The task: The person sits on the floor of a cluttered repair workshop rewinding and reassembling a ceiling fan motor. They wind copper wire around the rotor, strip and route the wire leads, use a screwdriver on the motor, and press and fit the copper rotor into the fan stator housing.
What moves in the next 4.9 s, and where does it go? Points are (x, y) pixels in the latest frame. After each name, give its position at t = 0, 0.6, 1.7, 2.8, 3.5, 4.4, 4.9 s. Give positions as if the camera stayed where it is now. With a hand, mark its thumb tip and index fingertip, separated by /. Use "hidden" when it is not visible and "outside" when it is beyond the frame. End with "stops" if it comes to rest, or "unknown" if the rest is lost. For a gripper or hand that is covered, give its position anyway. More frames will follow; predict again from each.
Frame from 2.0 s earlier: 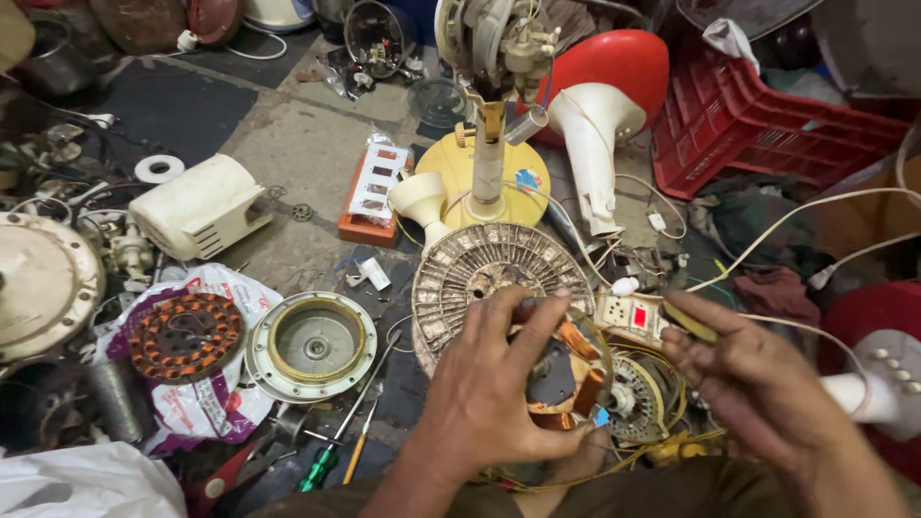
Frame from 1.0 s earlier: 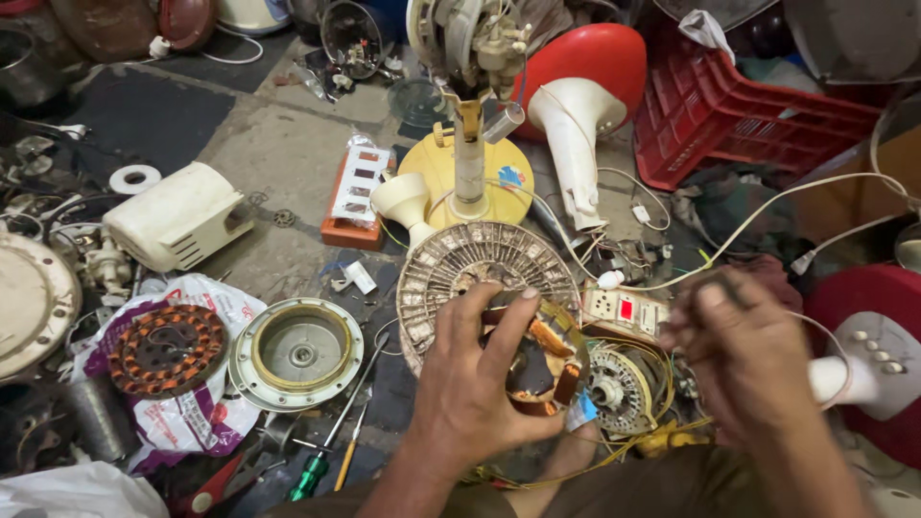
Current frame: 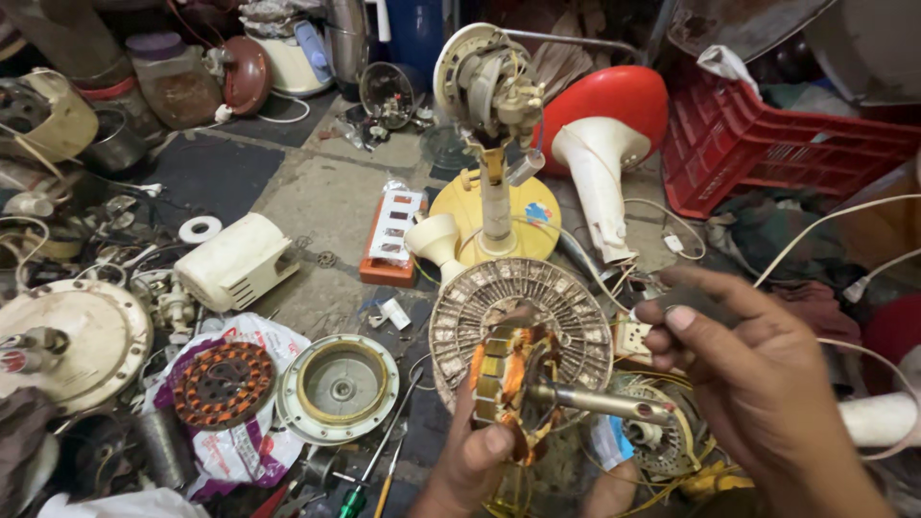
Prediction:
copper-wound fan stator with shaft: (514, 388) (545, 402) (561, 393) stops
small dark sandpaper piece: (694, 311) (683, 309) (657, 399) (668, 413) (652, 407) (654, 389) (662, 392)
left hand: (497, 434)/(521, 323) (584, 470)/(510, 324) (585, 442)/(560, 357) (581, 439)/(563, 361) (574, 429)/(553, 347) (567, 430)/(569, 353) (577, 432)/(570, 346)
right hand: (686, 316)/(672, 273) (708, 306)/(689, 281) (621, 393)/(626, 386) (626, 397)/(620, 401) (629, 397)/(617, 384) (610, 380)/(616, 381) (624, 378)/(625, 381)

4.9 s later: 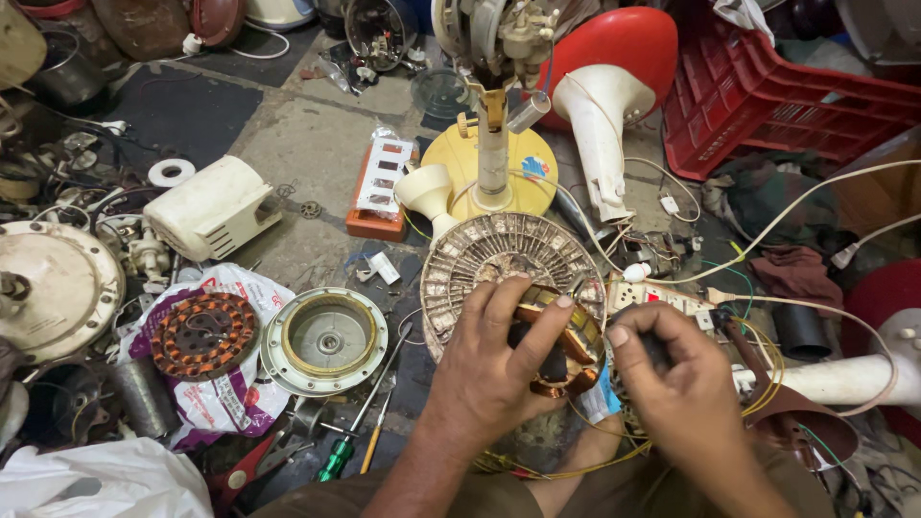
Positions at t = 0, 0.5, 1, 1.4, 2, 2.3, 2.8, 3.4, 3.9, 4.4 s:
copper-wound fan stator with shaft: (558, 342) (560, 341) (543, 333) (539, 330) (541, 306) (538, 310) (518, 333) stops
yellow test lead wires: (583, 469) (583, 469) (583, 469) (583, 469) (583, 469) (583, 469) (583, 469) (545, 482) (431, 480) (442, 448)
left hand: (566, 387)/(566, 302) (562, 391)/(565, 303) (578, 385)/(521, 275) (573, 380)/(514, 265) (523, 329)/(482, 297) (509, 333)/(503, 331) (455, 337)/(462, 336) (436, 360)/(442, 354) (300, 401)/(322, 408) (313, 408)/(329, 398)
right hand: (615, 335)/(616, 338) (613, 346)/(608, 336) (646, 331)/(630, 323) (593, 295)/(564, 302) (587, 312)/(570, 314) (571, 310)/(555, 314) (531, 308)/(508, 318) (557, 450)/(542, 424) (593, 412)/(589, 393) (702, 319)/(728, 306)

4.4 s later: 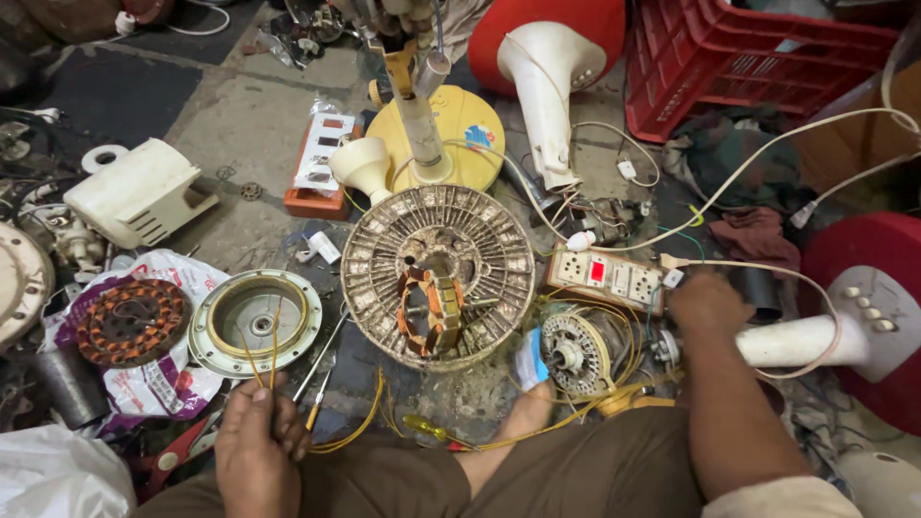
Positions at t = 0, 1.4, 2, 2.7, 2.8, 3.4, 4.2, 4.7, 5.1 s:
yellow test lead wires: (360, 424) (447, 416) (500, 449) (509, 442) stops
left hand: (263, 389)/(281, 379) (445, 427)/(441, 434) (420, 340)/(418, 330) (457, 373)/(451, 359) (453, 371)/(449, 355) (449, 368)/(445, 352) (446, 361)/(442, 348) (457, 360)/(454, 360) (447, 359)/(447, 360)
right hand: (667, 286)/(695, 272) (463, 427)/(445, 417) (575, 348)/(573, 344) (580, 352)/(580, 347) (577, 351)/(576, 347) (575, 349)/(573, 346) (570, 349)/(568, 346) (553, 355)/(551, 352) (550, 352)/(545, 351)

